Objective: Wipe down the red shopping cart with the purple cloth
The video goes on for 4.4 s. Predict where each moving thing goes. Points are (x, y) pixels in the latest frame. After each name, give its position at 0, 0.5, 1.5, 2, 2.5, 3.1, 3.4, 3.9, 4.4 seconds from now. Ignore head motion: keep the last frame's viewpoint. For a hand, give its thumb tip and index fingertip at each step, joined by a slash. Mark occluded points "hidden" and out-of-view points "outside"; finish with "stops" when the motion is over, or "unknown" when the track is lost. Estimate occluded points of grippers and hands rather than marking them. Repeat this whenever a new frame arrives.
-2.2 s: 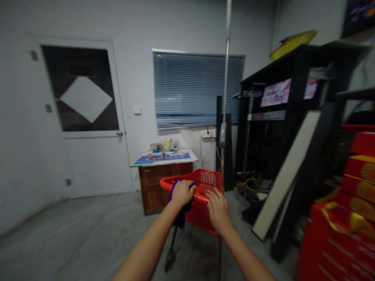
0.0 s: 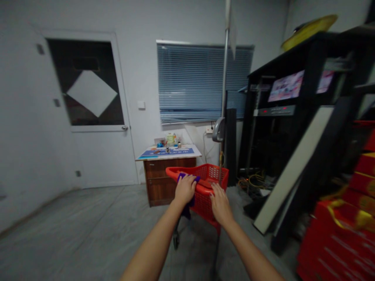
purple cloth: (187, 195) (187, 194) (190, 199) (186, 196) (187, 199) (182, 200) (184, 202) (182, 200) (173, 200)
left hand: (196, 182)/(198, 178) (194, 187)/(197, 182) (196, 190)/(198, 183) (193, 189)/(196, 183) (192, 189)/(195, 184) (188, 189)/(192, 183) (191, 190)/(195, 184) (188, 189)/(192, 185) (177, 186)/(181, 182)
right hand: (213, 194)/(211, 184) (205, 195)/(203, 185) (205, 196)/(203, 185) (204, 195)/(203, 184) (201, 196)/(200, 184) (199, 197)/(198, 184) (199, 197)/(198, 184) (205, 194)/(206, 184) (197, 197)/(199, 187)

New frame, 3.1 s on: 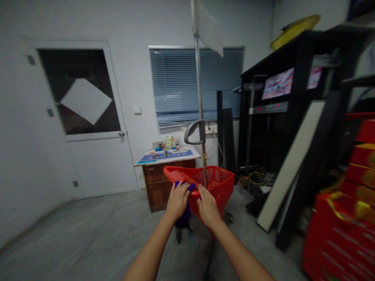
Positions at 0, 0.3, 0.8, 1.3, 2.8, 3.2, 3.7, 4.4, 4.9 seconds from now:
red shopping cart: (205, 191) (205, 191) (205, 192) (207, 194) (207, 200) (206, 201) (207, 201) (205, 204) (206, 205)
purple cloth: (183, 205) (186, 206) (183, 205) (174, 205) (171, 208) (169, 210) (165, 199) (165, 200) (163, 212)
left hand: (189, 192)/(192, 186) (192, 194)/(195, 187) (188, 193)/(192, 188) (177, 190)/(181, 186) (172, 195)/(173, 186) (171, 195)/(173, 186) (171, 205)/(177, 192) (169, 206)/(174, 192) (163, 195)/(166, 185)
right hand: (200, 200)/(198, 186) (200, 200)/(198, 187) (207, 196)/(206, 186) (199, 200)/(199, 190) (189, 206)/(190, 192) (188, 206)/(189, 193) (186, 207)/(188, 193) stops

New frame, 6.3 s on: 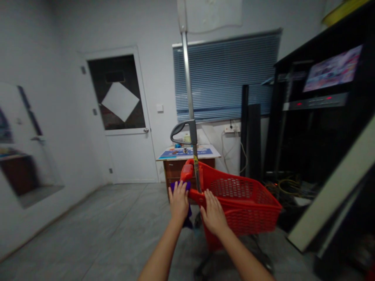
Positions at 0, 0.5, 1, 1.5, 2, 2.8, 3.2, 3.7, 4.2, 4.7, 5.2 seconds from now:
red shopping cart: (228, 207) (227, 205) (228, 208) (226, 211) stops
purple cloth: (182, 203) (184, 193) (189, 193) (180, 196) (179, 193) (178, 184) (178, 185) (176, 183) (176, 179) (178, 178) (179, 172)
left hand: (185, 192)/(187, 184) (187, 197)/(192, 186) (193, 196)/(196, 185) (188, 195)/(194, 185) (189, 191)/(192, 180) (186, 180)/(187, 169) (187, 183)/(190, 172) (185, 183)/(191, 172) (184, 177)/(187, 165) (186, 176)/(188, 165) (183, 178)/(194, 170)
right hand: (203, 206)/(205, 192) (213, 204)/(218, 193) (209, 208)/(213, 194) (205, 212)/(208, 196) (205, 212)/(207, 197) (198, 212)/(195, 193) (196, 214)/(195, 195) (194, 216)/(196, 198) (194, 218)/(196, 199) (188, 210)/(191, 191) (186, 211)/(190, 190)

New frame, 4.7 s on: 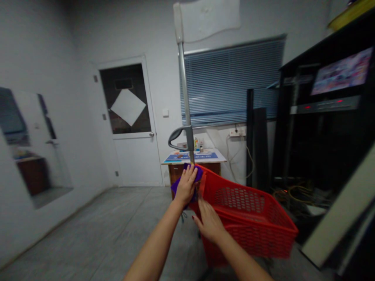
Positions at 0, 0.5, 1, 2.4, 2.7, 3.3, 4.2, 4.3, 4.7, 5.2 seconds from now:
purple cloth: (186, 182) (187, 176) (187, 174) (184, 164) (183, 162) (184, 166) (183, 177) (183, 177) (183, 179) (179, 188)
left hand: (194, 180)/(196, 169) (190, 182)/(201, 174) (190, 182)/(200, 174) (189, 171)/(197, 163) (188, 167)/(197, 159) (187, 173)/(196, 166) (190, 186)/(199, 178) (190, 188)/(199, 180) (190, 191)/(199, 183) (193, 198)/(201, 191)
right hand: (195, 215)/(198, 195) (193, 216)/(198, 195) (192, 218)/(196, 197) (191, 207)/(190, 188) (193, 201)/(189, 186) (194, 201)/(187, 187) (199, 217)/(192, 201) (199, 218)/(192, 202) (200, 220)/(193, 203) (204, 226)/(196, 207)

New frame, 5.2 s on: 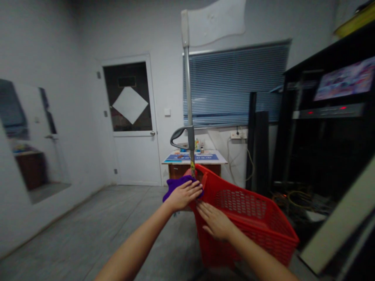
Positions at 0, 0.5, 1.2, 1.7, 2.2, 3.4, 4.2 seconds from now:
purple cloth: (180, 188) (180, 196) (188, 207) (189, 211) (195, 213) (197, 213) (200, 215)
left hand: (194, 199)/(202, 192) (195, 205)/(202, 196) (204, 209)/(207, 200) (201, 210)/(206, 199) (205, 213)/(210, 202) (210, 212)/(212, 203) (214, 215)/(214, 205)
right hand: (205, 227)/(196, 208) (214, 234)/(203, 212) (221, 233)/(212, 212) (224, 233)/(216, 211) (222, 233)/(217, 210) (219, 230)/(220, 210) (219, 230)/(218, 211)

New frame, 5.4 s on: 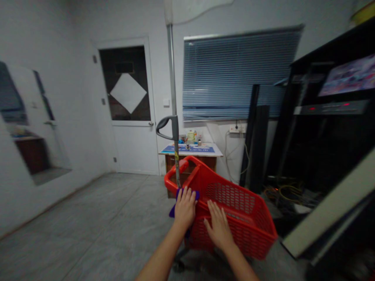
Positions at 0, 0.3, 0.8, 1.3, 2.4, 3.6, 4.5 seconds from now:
purple cloth: (184, 203) (188, 203) (187, 203) (188, 205) (192, 208) (195, 211) (199, 212)
left hand: (196, 199)/(196, 191) (199, 202)/(199, 194) (199, 203)/(200, 195) (199, 203)/(201, 195) (204, 208)/(206, 199) (206, 209)/(207, 200) (210, 211)/(211, 202)
right hand: (206, 218)/(207, 202) (206, 219)/(207, 202) (211, 220)/(213, 204) (211, 222)/(213, 204) (214, 223)/(218, 208) (214, 224)/(217, 207) (220, 225)/(223, 211)

